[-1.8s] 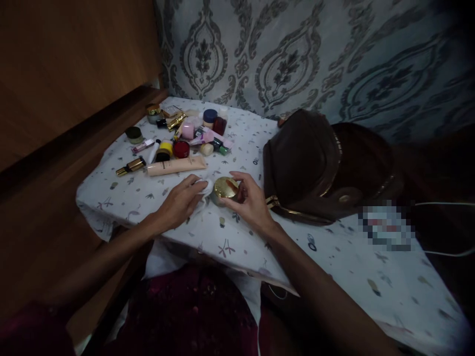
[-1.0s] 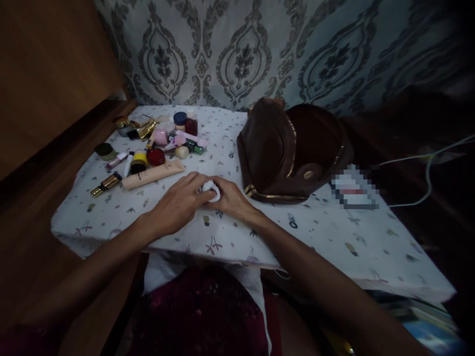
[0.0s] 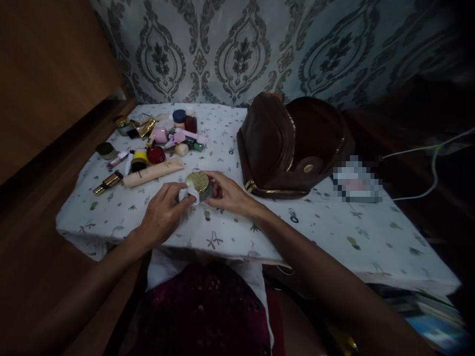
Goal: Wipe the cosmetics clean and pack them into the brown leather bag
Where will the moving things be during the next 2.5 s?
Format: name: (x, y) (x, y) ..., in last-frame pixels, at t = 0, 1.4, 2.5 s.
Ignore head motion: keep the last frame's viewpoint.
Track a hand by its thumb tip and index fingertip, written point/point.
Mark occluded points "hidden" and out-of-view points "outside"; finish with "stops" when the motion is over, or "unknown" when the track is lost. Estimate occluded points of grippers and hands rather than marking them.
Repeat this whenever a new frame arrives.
white wipe: (188, 195) (126, 196) (186, 186)
left hand: (180, 201)/(193, 199) (128, 201)/(135, 192) (188, 189)/(194, 177)
right hand: (206, 200)/(199, 175) (192, 189)/(191, 172) (200, 195)/(200, 179)

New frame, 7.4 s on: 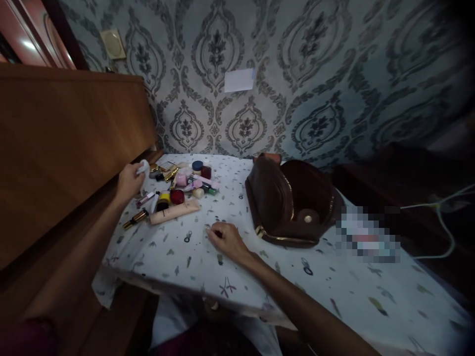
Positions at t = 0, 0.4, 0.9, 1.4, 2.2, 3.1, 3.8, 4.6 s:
frosted glass jar with gold cap: hidden hidden hidden (179, 176) (212, 227) stops
white wipe: (143, 167) (148, 161) (152, 163) (169, 167) (191, 220) (195, 245) stops
left hand: (143, 174)/(146, 166) (157, 166)/(150, 167) (167, 165)/(158, 166) (188, 184)/(182, 171) (200, 216)/(199, 217) (208, 229)/(207, 222) (209, 237)/(207, 222) (210, 241)/(209, 217)
right hand: (209, 229)/(218, 240) (209, 230)/(217, 241) (210, 231)/(217, 240) (207, 231)/(210, 217) (205, 241)/(209, 221) (207, 242)/(209, 226) (207, 243)/(210, 223) (208, 242)/(212, 223)

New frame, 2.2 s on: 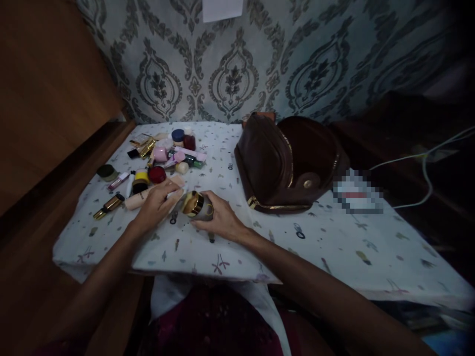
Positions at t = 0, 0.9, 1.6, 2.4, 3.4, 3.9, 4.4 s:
frosted glass jar with gold cap: (198, 207) (198, 210) (199, 209) (200, 208) (201, 213) (201, 203) (207, 216)
white wipe: (174, 201) (180, 229) (178, 229) (178, 230) (177, 233) (190, 220) (203, 206)
left hand: (184, 195)/(184, 196) (193, 209)/(193, 201) (196, 218)/(193, 201) (197, 222)/(195, 195) (195, 224)/(194, 205) unknown
right hand: (193, 222)/(196, 199) (196, 222)/(196, 204) (195, 223)/(197, 201) (196, 222)/(199, 201) (195, 231)/(199, 212) (200, 206)/(195, 200) (191, 227)/(192, 202)

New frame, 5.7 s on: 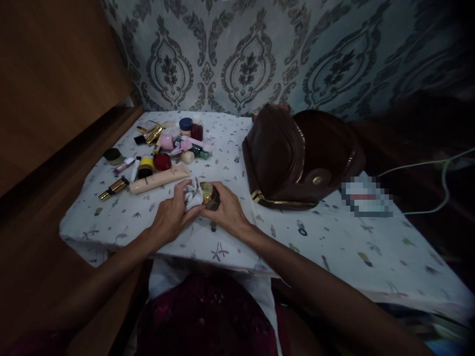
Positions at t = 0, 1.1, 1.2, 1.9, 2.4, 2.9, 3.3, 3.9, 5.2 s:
white wipe: (193, 195) (196, 193) (195, 193) (192, 201) (196, 211) (189, 203) (191, 200) (179, 199) (208, 206)
left hand: (198, 203)/(190, 183) (207, 204)/(192, 196) (207, 204)/(191, 199) (195, 207)/(190, 201) (178, 221)/(197, 203) (180, 212)/(192, 198) (190, 206)/(196, 187) (176, 197)/(184, 194) (205, 217)/(206, 221)
right hand: (199, 207)/(204, 189) (199, 210)/(202, 190) (200, 210)/(201, 189) (197, 212)/(200, 182) (205, 204)/(202, 186) (204, 199)/(202, 188) (203, 198)/(205, 187) (199, 202)/(204, 189) (207, 183)/(211, 184)

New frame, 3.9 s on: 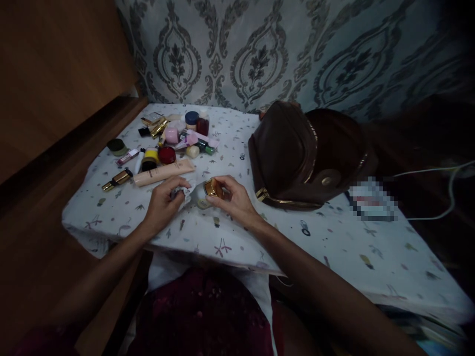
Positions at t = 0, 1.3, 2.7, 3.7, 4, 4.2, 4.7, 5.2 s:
frosted glass jar with gold cap: (208, 193) (211, 183) (212, 179) (220, 176) (221, 177) (220, 178) (215, 183) (212, 187)
white wipe: (184, 193) (213, 201) (211, 185) (211, 193) (203, 190) (196, 188) (193, 186) (191, 184)
left hand: (182, 191)/(189, 189) (210, 213)/(210, 217) (205, 195)/(214, 196) (206, 196)/(214, 198) (196, 188)/(208, 191) (193, 186)/(203, 186) (194, 184)/(198, 177) (192, 181)/(196, 175)
right hand: (205, 197)/(210, 184) (213, 178)/(217, 180) (218, 183)/(213, 170) (233, 170)/(225, 174) (233, 172)/(226, 175) (231, 175)/(225, 173) (224, 178)/(219, 173) (223, 185)/(215, 174)

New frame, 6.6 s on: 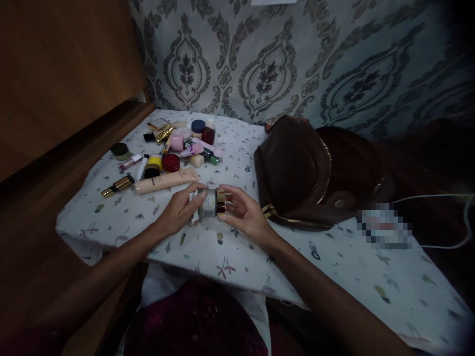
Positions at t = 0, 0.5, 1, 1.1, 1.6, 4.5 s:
frosted glass jar with gold cap: (212, 203) (208, 212) (206, 218) (202, 223) (217, 194) (301, 169)
white wipe: (194, 203) (191, 210) (196, 212) (197, 213) (202, 215) hidden
left hand: (205, 193)/(210, 191) (199, 188)/(199, 202) (210, 194)/(212, 195) (213, 195)/(213, 200) (209, 184)/(218, 194) (291, 208)/(324, 205)
right hand: (218, 217)/(218, 189) (214, 226)/(210, 197) (212, 234)/(207, 202) (212, 239)/(204, 205) (224, 214)/(226, 180) (293, 174)/(299, 168)

